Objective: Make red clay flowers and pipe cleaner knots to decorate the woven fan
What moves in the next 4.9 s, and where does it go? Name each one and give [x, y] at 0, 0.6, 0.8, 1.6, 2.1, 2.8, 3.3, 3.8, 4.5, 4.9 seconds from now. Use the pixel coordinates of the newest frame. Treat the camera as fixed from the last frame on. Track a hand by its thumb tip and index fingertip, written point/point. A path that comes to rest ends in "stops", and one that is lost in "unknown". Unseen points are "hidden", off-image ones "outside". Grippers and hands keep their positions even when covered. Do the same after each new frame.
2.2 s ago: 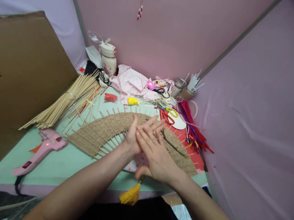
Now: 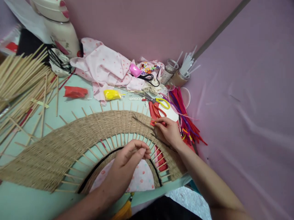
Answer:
left hand: [145, 149]/[148, 151] [143, 148]/[147, 153] [143, 148]/[146, 154] [142, 149]/[145, 154] [142, 149]/[145, 153] [160, 190]/[166, 190] [161, 179]/[163, 184] [154, 170]/[156, 176] [152, 169]/[154, 175] [152, 170]/[154, 175]
right hand: [156, 122]/[155, 123] [155, 122]/[152, 122] [155, 122]/[152, 123] [155, 128]/[152, 123] [158, 128]/[154, 119] [164, 133]/[162, 125] [161, 129]/[158, 121] [154, 131]/[153, 122] [156, 130]/[153, 122] [156, 128]/[155, 117]

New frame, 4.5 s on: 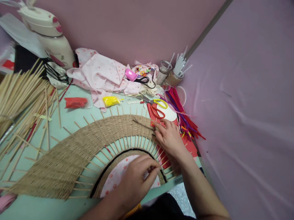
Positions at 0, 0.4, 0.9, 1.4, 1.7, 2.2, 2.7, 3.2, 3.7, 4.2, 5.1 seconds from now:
left hand: [156, 168]/[159, 173] [156, 169]/[159, 173] [156, 168]/[159, 173] [156, 168]/[159, 173] [156, 169]/[159, 173] [156, 168]/[158, 172] [157, 168]/[159, 173] [157, 169]/[159, 174] [160, 170]/[163, 175] [176, 186]/[183, 188] [163, 187]/[170, 186]
right hand: [157, 130]/[153, 123] [157, 128]/[154, 118] [154, 128]/[152, 120] [154, 129]/[152, 120] [156, 132]/[154, 122] [156, 131]/[154, 121] [160, 133]/[158, 123] [157, 132]/[155, 123] [177, 137]/[177, 128] [179, 144]/[175, 137] [149, 106]/[147, 106]

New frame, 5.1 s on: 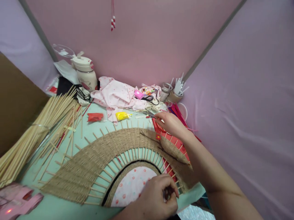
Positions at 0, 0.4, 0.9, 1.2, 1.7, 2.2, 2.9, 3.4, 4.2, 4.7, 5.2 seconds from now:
long bamboo skewer: hidden [130, 106] [129, 102] [147, 80] [198, 121] [208, 156] [166, 113] [159, 112] [158, 113] [166, 109] [172, 115]
left hand: [170, 199]/[177, 199] [174, 202]/[179, 200] [176, 200]/[181, 197] [174, 199]/[180, 197] [170, 177]/[171, 176] [163, 167]/[164, 175] [169, 174]/[168, 188] [168, 173]/[166, 186] [168, 175]/[166, 187] [168, 174]/[166, 186] [168, 172]/[166, 185]
right hand: [155, 120]/[153, 120] [128, 108]/[129, 109] [130, 103]/[129, 104] [140, 88]/[140, 84] [191, 120]/[192, 122] [194, 159]/[194, 157] [160, 120]/[163, 127] [156, 121]/[159, 127] [155, 122]/[158, 127] [160, 120]/[164, 125] [162, 122]/[165, 127]

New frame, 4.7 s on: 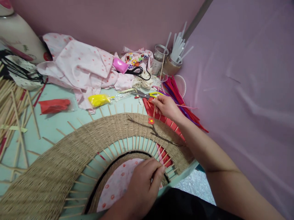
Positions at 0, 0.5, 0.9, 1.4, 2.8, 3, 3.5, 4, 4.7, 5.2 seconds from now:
long bamboo skewer: [159, 86] [166, 92] [165, 92] [166, 93] [198, 118] [197, 119] [207, 124] [207, 146] [199, 157] [200, 159]
right hand: [152, 101]/[156, 107] [154, 103]/[158, 109] [153, 104]/[157, 110] [154, 103]/[158, 109] [166, 119]/[163, 122] [165, 119]/[163, 122] [169, 122]/[165, 125] [163, 129]/[160, 126] [162, 132]/[157, 130] [161, 132]/[157, 129]

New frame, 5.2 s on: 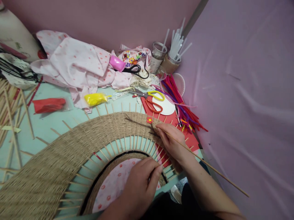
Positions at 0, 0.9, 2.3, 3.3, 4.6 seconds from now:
long bamboo skewer: [198, 158] [199, 171] [165, 174] [184, 162] [156, 88]
right hand: [159, 131]/[155, 128] [159, 134]/[154, 131] [150, 132]/[146, 129] [153, 131]/[150, 127] [149, 103]/[152, 109]

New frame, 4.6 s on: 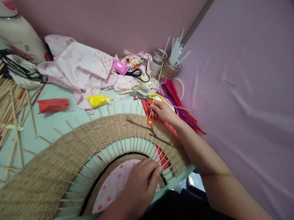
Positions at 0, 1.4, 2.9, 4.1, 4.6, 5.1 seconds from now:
long bamboo skewer: [157, 91] [169, 97] hidden hidden hidden hidden
bag of yellow clay: [98, 101] [98, 101] [107, 102] [113, 129] [119, 141] [119, 146]
left hand: [160, 167]/[158, 180] [172, 181]/[169, 192] [112, 105]/[104, 93] [115, 133]/[115, 120] [115, 147]/[120, 135] [121, 152]/[122, 142]
right hand: [150, 106]/[153, 112] [158, 105]/[160, 112] [135, 85]/[135, 86] [124, 130]/[126, 129] [126, 144]/[128, 139] [134, 143]/[136, 143]

